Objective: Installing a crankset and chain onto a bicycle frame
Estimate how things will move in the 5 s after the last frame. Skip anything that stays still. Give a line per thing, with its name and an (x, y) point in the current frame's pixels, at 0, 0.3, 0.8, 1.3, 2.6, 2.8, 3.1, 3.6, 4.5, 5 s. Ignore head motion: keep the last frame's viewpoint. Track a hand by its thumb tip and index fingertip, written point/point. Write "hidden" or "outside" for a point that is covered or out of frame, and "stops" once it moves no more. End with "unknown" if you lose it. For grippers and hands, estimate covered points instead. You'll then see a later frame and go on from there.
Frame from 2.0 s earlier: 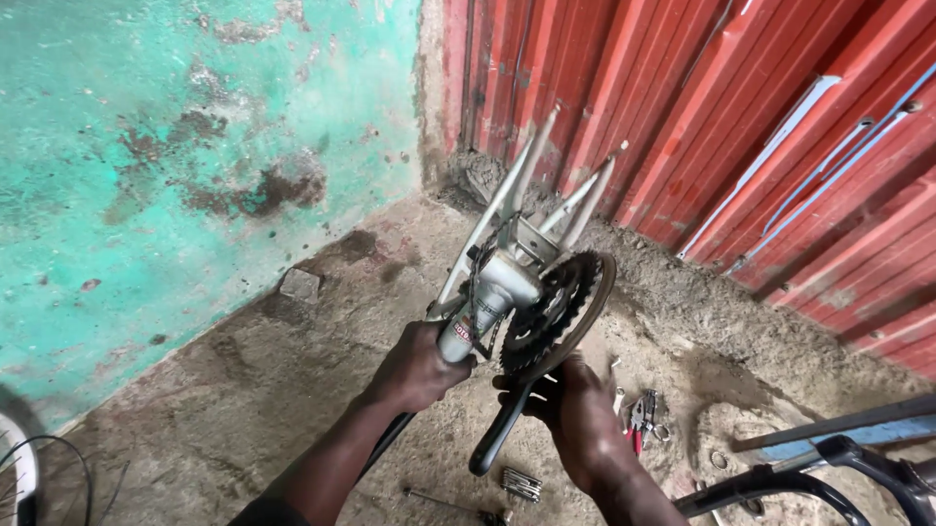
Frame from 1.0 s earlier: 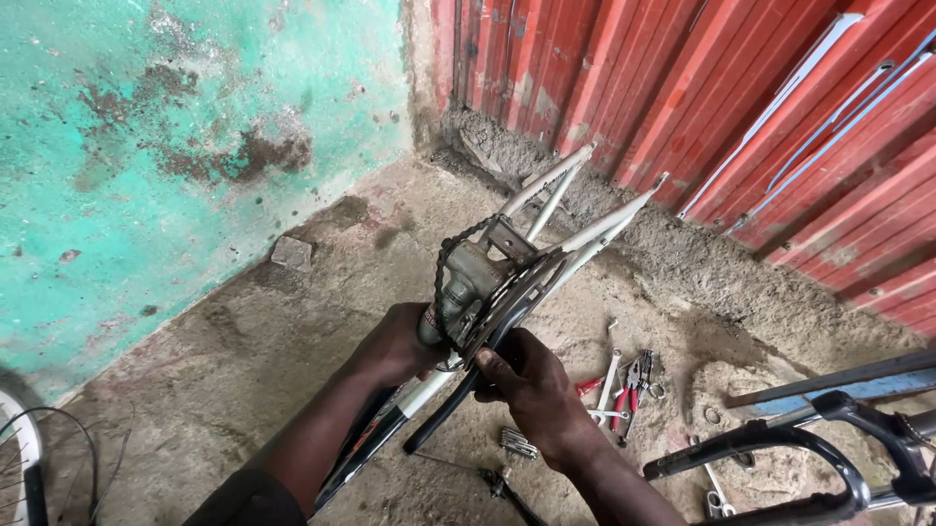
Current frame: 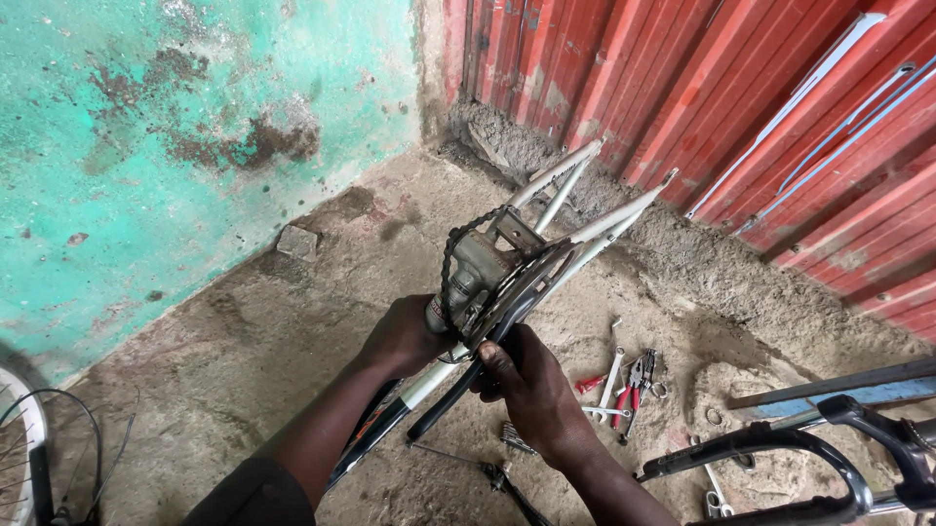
silver and black bicycle frame: (471, 278) (467, 274) (442, 267) (442, 270) (449, 273) (450, 272) (456, 272) (456, 272) (477, 298) (455, 278)
crankset with black crank arm: (515, 304) (510, 299) (502, 280) (502, 280) (502, 280) (502, 280) (502, 280) (508, 286) (527, 310) (497, 290)
left hand: (459, 341)/(454, 327) (454, 331)/(444, 308) (421, 295)/(404, 286) (426, 310)/(408, 284) (442, 335)/(423, 313) (444, 336)/(422, 313) (445, 336)/(426, 279) (422, 340)/(392, 282) (484, 402)/(483, 413) (466, 372)/(463, 379)
right hand: (483, 344)/(486, 359) (470, 363)/(497, 329) (470, 488)/(467, 431) (465, 495)/(470, 452) (473, 482)/(473, 431) (474, 488)/(477, 446) (476, 481)/(470, 430) (471, 364)/(529, 290) (523, 350)/(558, 302) (484, 376)/(496, 315)

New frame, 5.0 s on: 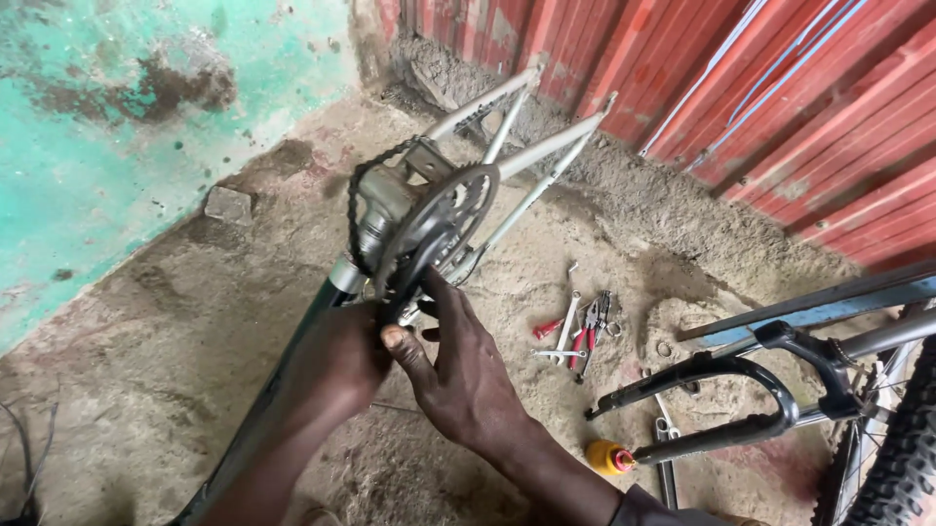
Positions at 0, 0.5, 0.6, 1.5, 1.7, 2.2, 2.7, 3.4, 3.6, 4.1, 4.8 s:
silver and black bicycle frame: (380, 226) (360, 208) (361, 216) (400, 232) (385, 225) (345, 202) (348, 200) (353, 201) (349, 198) (352, 196) (412, 248)
crankset with black crank arm: (434, 238) (400, 201) (389, 204) (411, 242) (389, 229) (367, 191) (372, 182) (388, 195) (376, 191) (382, 188) (439, 263)
left hand: (399, 328)/(398, 335) (369, 322)/(363, 330) (376, 326)/(374, 334) (427, 334)/(421, 347) (415, 324)/(406, 339) (361, 286)/(331, 298) (341, 285)/(317, 281) (383, 316)/(365, 315) (389, 309)/(347, 270) (387, 305)/(381, 323) (437, 377)/(411, 383)
right hand: (394, 332)/(421, 264) (368, 349)/(398, 276) (377, 339)/(407, 276) (392, 348)/(469, 250) (396, 370)/(438, 256) (433, 398)/(434, 339) (439, 405)/(440, 353) (422, 393)/(431, 308) (417, 385)/(435, 296) (407, 364)/(440, 278) (466, 290)/(492, 228)

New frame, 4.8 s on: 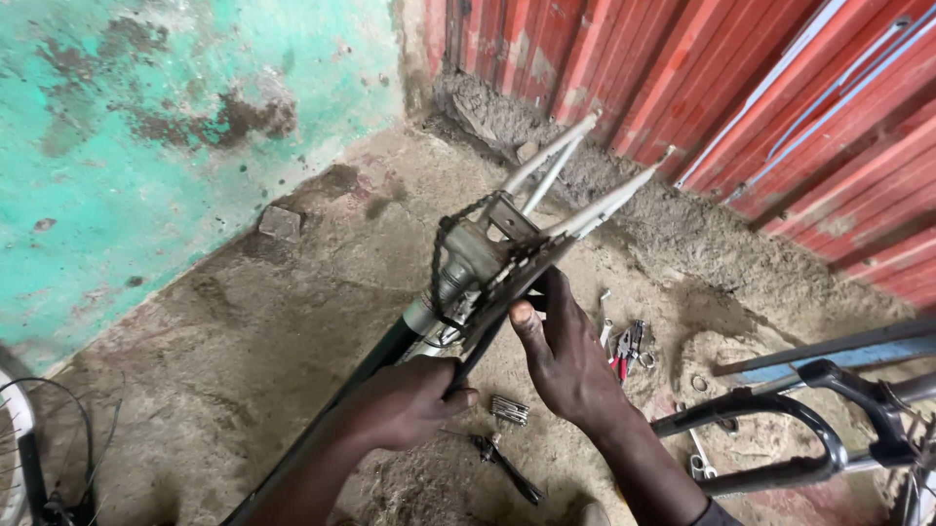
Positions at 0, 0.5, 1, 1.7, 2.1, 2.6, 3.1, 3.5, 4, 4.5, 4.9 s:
silver and black bicycle frame: (459, 273) (447, 258) (450, 262) (434, 253) (435, 253) (427, 249) (431, 250) (429, 251) (427, 249) (436, 251) (431, 245)
crankset with black crank arm: (512, 289) (496, 270) (497, 277) (485, 266) (487, 269) (482, 263) (487, 262) (481, 270) (460, 264) (489, 262) (476, 240)
left hand: (475, 396)/(450, 401) (429, 358)/(438, 368) (443, 382)/(434, 383) (455, 369)/(452, 371) (435, 383)/(422, 397) (426, 366)/(426, 361) (448, 359)/(464, 353) (411, 375)/(409, 375) (395, 335)/(376, 312) (397, 348)/(379, 313) (376, 352)/(377, 313)
right hand: (515, 314)/(535, 257) (459, 348)/(456, 319) (454, 342)/(473, 341) (442, 385)/(476, 329) (433, 378)/(461, 337) (431, 362)/(420, 341) (442, 369)/(463, 332) (419, 346)/(420, 358) (547, 292)/(507, 200) (505, 294)/(490, 285) (605, 259)/(463, 256)

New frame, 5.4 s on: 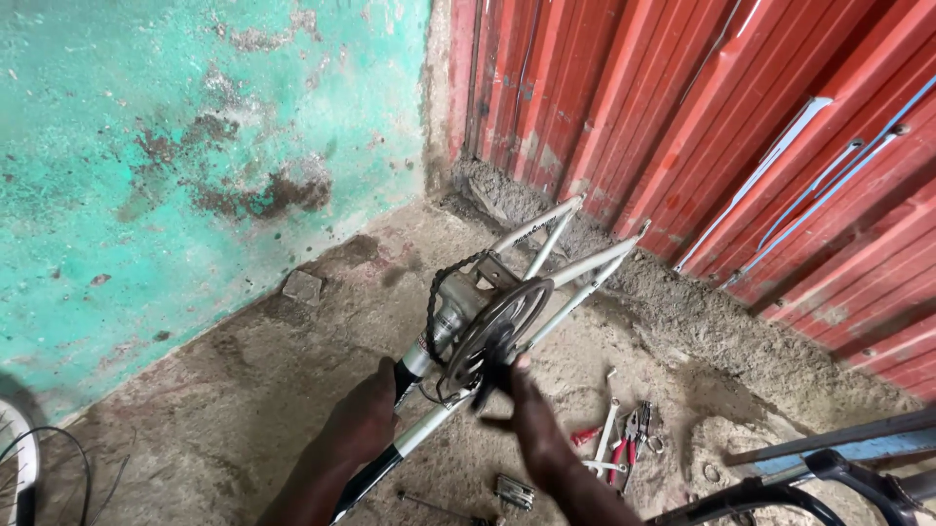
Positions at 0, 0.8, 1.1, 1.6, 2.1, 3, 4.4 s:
left hand: (397, 418)/(393, 368) (398, 416)/(391, 362) (407, 412)/(391, 376) (397, 414)/(390, 359) (398, 414)/(393, 380) (420, 406)/(406, 384) (412, 395)/(400, 370)
right hand: (528, 357)/(483, 353) (555, 330)/(526, 325) (495, 364)/(411, 397) (566, 315)/(550, 306) (472, 367)/(420, 412) (662, 304)/(571, 256) (605, 305)/(587, 295)

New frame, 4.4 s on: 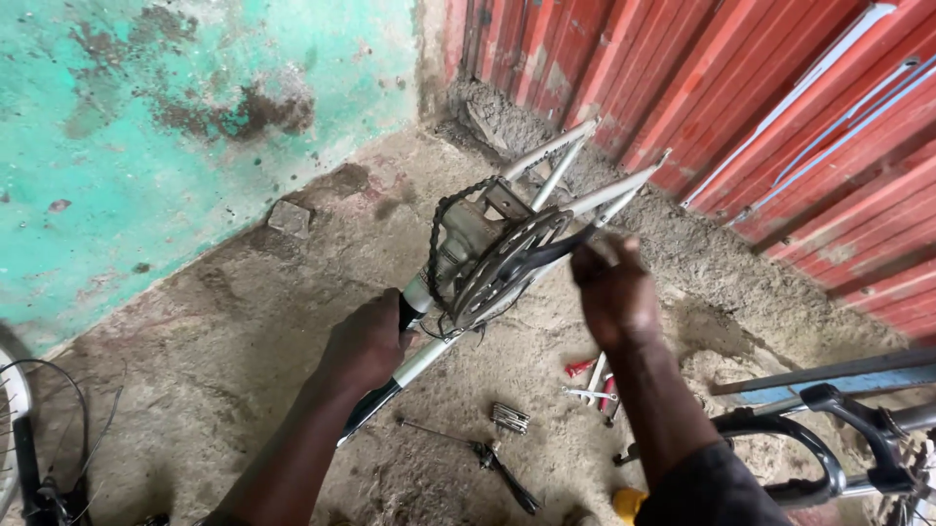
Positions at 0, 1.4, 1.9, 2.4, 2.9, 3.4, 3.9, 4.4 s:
right hand: (621, 240)/(600, 229) (443, 385)/(423, 369) (570, 260)/(569, 234) (468, 298)/(451, 304) (457, 372)/(442, 361) (551, 266)/(558, 238) (429, 409)/(431, 372) (497, 327)/(515, 286)

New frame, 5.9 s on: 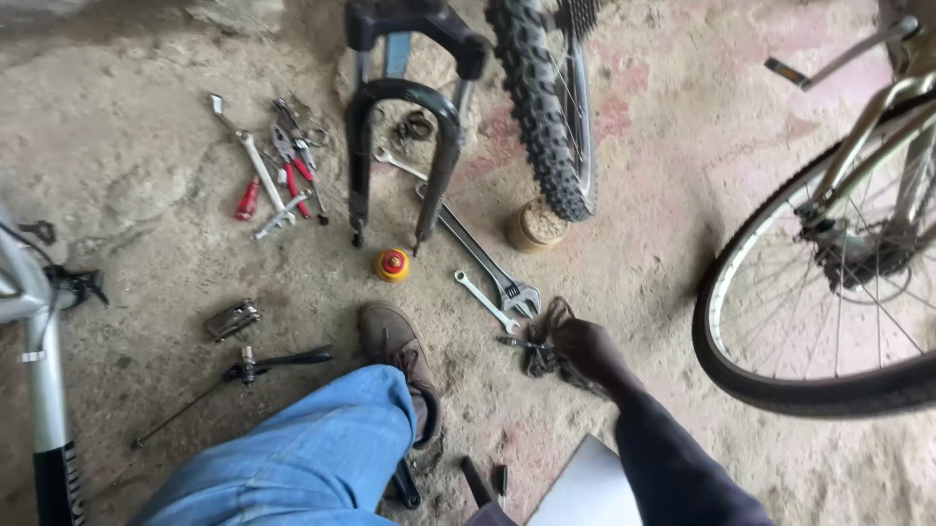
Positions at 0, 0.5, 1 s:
small metal crank bolt: (509, 340) (504, 330) (445, 290)
right hand: (555, 337)/(553, 330) (502, 337)/(508, 330) (444, 306)/(442, 295)

